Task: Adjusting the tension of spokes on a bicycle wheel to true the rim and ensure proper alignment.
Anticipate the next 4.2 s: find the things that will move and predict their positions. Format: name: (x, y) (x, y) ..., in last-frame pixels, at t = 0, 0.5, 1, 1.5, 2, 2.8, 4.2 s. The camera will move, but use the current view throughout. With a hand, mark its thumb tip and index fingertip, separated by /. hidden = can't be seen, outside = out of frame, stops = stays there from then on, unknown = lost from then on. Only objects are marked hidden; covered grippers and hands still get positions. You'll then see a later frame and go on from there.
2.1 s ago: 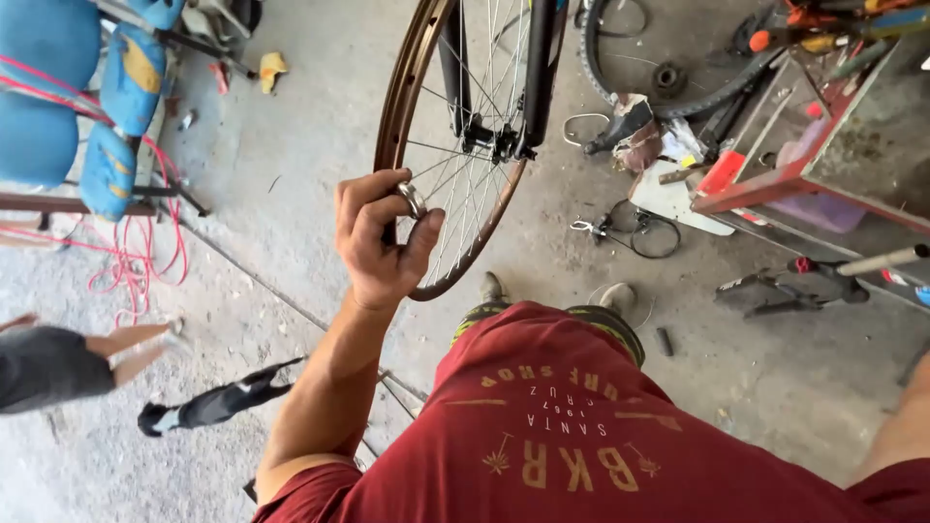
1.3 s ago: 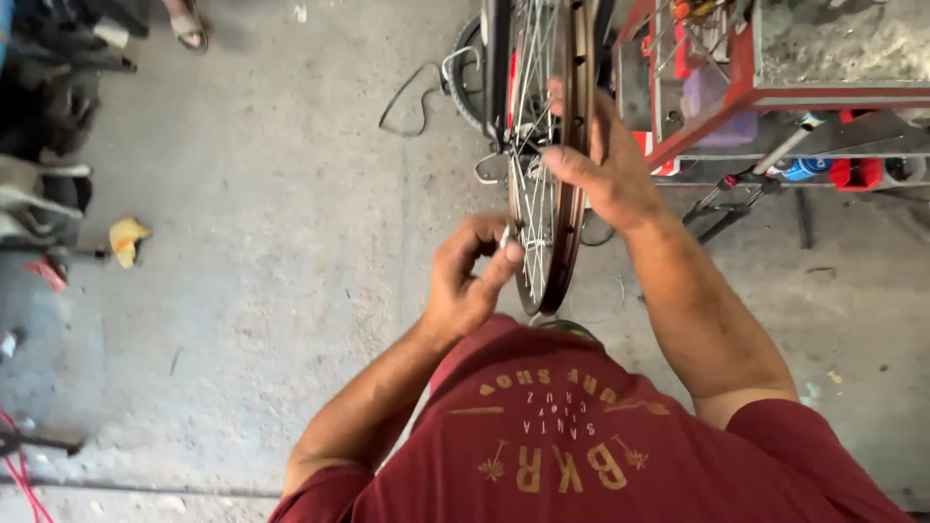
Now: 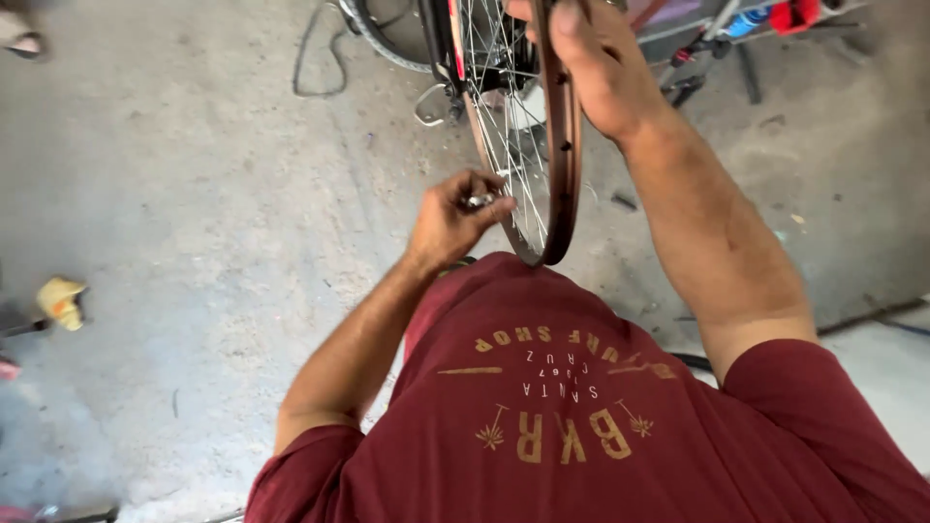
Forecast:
bicycle wheel with bronze rim: (520, 109) (523, 111) (525, 113) (500, 86) (491, 78) (510, 45) (495, 36)
round silver spoke wrench: (481, 199) (510, 183) (516, 141) (477, 47) (509, 2) outside outside
left hand: (510, 201)/(479, 205) (541, 171)/(510, 189) (534, 138)/(513, 151) (494, 50)/(494, 61) (532, 23)/outside outside (565, 0)/outside

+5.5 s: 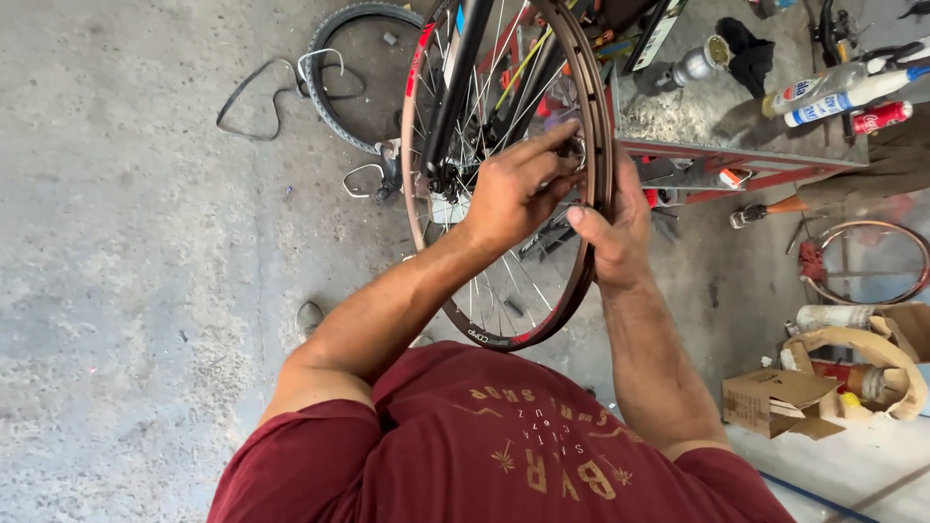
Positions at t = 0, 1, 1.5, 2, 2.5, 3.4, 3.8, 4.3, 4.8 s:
round silver spoke wrench: (575, 151) (580, 154) (568, 147) (579, 164) (561, 149) (579, 140) (570, 142) (566, 144) (555, 159)
left hand: (579, 176)/(576, 170) (578, 159)/(584, 132) (573, 162)/(559, 151) (581, 187)/(570, 180) (557, 154)/(563, 136) (588, 165)/(587, 128) (576, 156)/(559, 141) (573, 163)/(565, 157) (548, 176)/(555, 159)
right hand: (569, 206)/(603, 130) (574, 216)/(584, 162) (561, 201)/(606, 136) (569, 216)/(601, 134) (573, 197)/(581, 133) (563, 196)/(579, 151) (562, 188)/(600, 138) (553, 195)/(586, 124) (573, 160)/(567, 96)

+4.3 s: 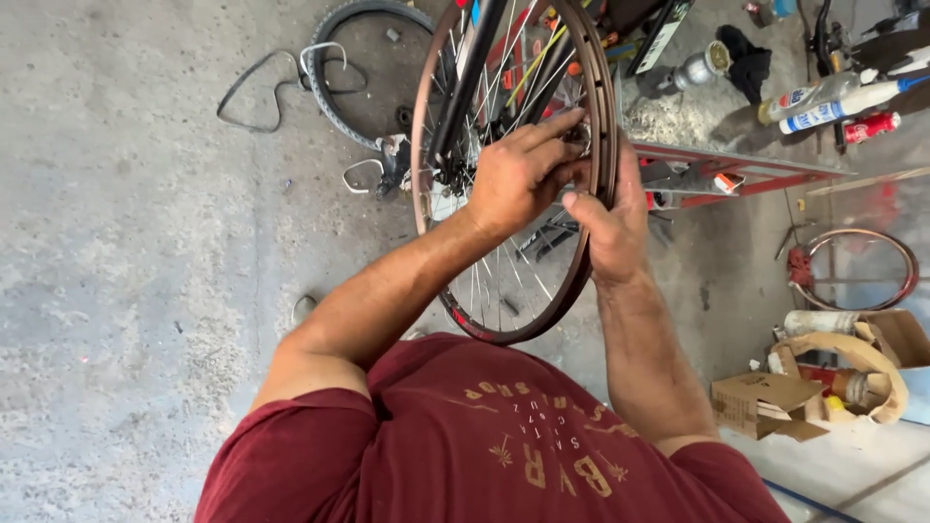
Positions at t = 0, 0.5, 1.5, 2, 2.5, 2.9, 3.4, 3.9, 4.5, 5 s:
bicycle wheel with bronze rim: (513, 167) (517, 168) (520, 166) (524, 157) (520, 159) (515, 163) (519, 153) (531, 153) (526, 154) (519, 155)
round silver spoke wrench: (578, 142) (569, 155) (579, 130) (573, 136) (563, 153) (578, 124) (576, 121) (574, 125) (565, 137) (565, 177)
left hand: (585, 160)/(577, 154) (562, 172)/(569, 156) (584, 152)/(579, 131) (580, 149)/(570, 132) (563, 174)/(568, 158) (582, 117)/(595, 100) (584, 143)/(576, 112) (577, 141)/(573, 122) (575, 161)/(579, 129) (567, 198)/(568, 174)
right hand: (566, 191)/(599, 123) (587, 157)/(581, 95) (567, 206)/(585, 141) (568, 190)/(608, 113) (577, 152)/(581, 99) (583, 195)/(593, 132) (565, 189)/(593, 128) (565, 186)/(602, 121) (554, 190)/(583, 117) (555, 229)/(580, 172)

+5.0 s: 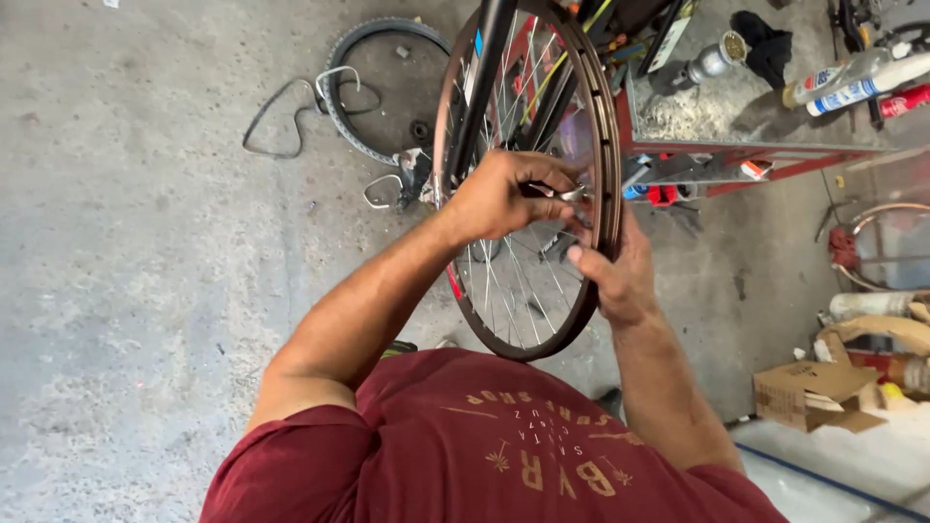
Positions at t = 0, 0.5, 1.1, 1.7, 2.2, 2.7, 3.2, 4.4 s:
round silver spoke wrench: (573, 195) (575, 151) (589, 154) (582, 157) (568, 188) (557, 148) (583, 144) (583, 161)
left hand: (576, 215)/(575, 192) (596, 177)/(581, 135) (597, 176)/(585, 149) (583, 199)/(592, 173) (568, 187)/(580, 173) (575, 179)/(560, 143) (587, 164)/(586, 134) (591, 186)/(590, 150)
right hand: (566, 247)/(587, 189) (583, 187)/(593, 173) (589, 187)/(613, 158) (567, 201)/(596, 135) (567, 230)/(592, 181) (556, 171)/(566, 142) (580, 181)/(593, 148) (566, 206)/(609, 130)

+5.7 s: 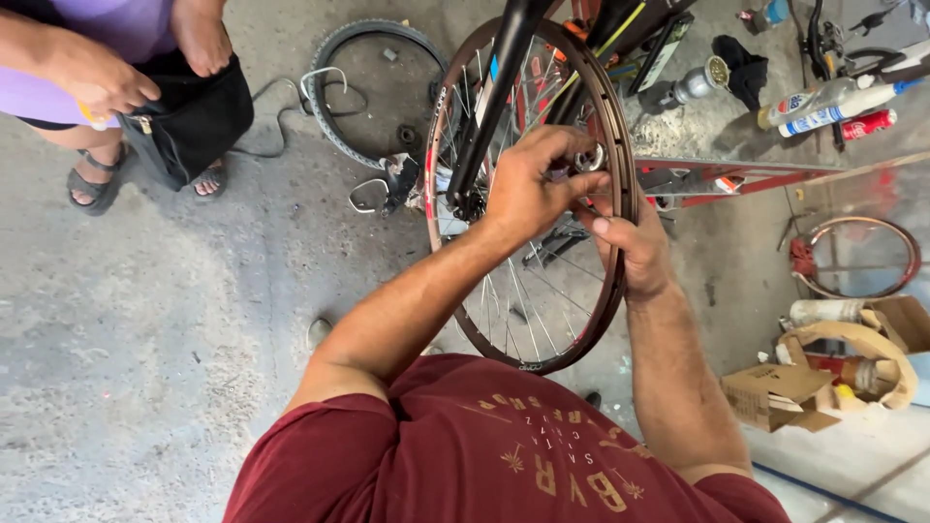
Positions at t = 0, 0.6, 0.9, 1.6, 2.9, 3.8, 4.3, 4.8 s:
bicycle wheel with bronze rim: (529, 196) (538, 199) (550, 202) (544, 193) (556, 187) (546, 193) (547, 201) (541, 202)
round silver spoke wrench: (587, 157) (589, 161) (593, 172) (586, 200) (590, 176) (601, 204) (596, 233) (594, 170)
left hand: (606, 179)/(593, 149) (601, 181)/(585, 161) (601, 192)/(597, 168) (584, 219)/(583, 203) (595, 189)/(590, 170) (612, 212)/(622, 188) (597, 251)/(592, 232) (609, 203)/(599, 152)
right hand: (592, 220)/(601, 174) (590, 223)/(638, 154) (598, 220)/(633, 150) (593, 208)/(598, 159) (591, 222)/(633, 174) (580, 265)/(621, 194) (595, 208)/(594, 164) (608, 225)/(616, 166)

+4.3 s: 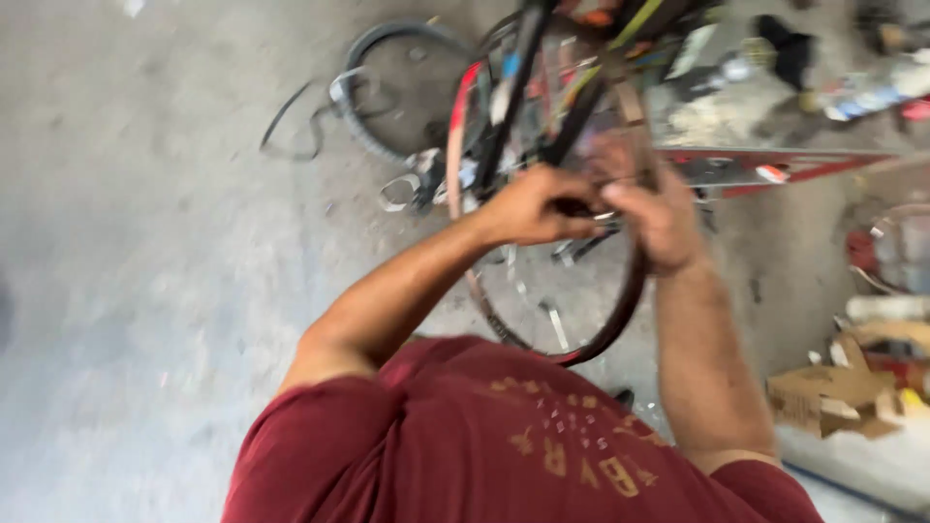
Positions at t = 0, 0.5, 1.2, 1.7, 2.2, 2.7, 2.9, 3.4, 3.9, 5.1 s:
bicycle wheel with bronze rim: (549, 186) (545, 188) (550, 181) (554, 174) (571, 185) (559, 185) (555, 186) (543, 184) (551, 181) (570, 188)
round silver spoke wrench: (599, 215) (596, 154) (614, 158) (609, 158) (592, 167) (589, 190) (593, 233) (602, 169) (602, 173) (603, 179)
left hand: (600, 232)/(594, 214) (611, 185)/(600, 136) (626, 179)/(617, 146) (620, 181)/(609, 158) (603, 190)/(604, 176) (586, 204)/(594, 188) (594, 247)/(588, 224) (618, 193)/(607, 162) (616, 198)/(613, 160) (619, 200)/(614, 167)
right hand: (596, 190)/(595, 148) (610, 207)/(619, 149) (611, 213)/(625, 154) (606, 208)/(642, 153) (585, 226)/(626, 147) (578, 252)/(611, 187) (593, 215)/(606, 159) (601, 201)/(611, 188) (601, 204)/(627, 164) (590, 227)/(626, 160)

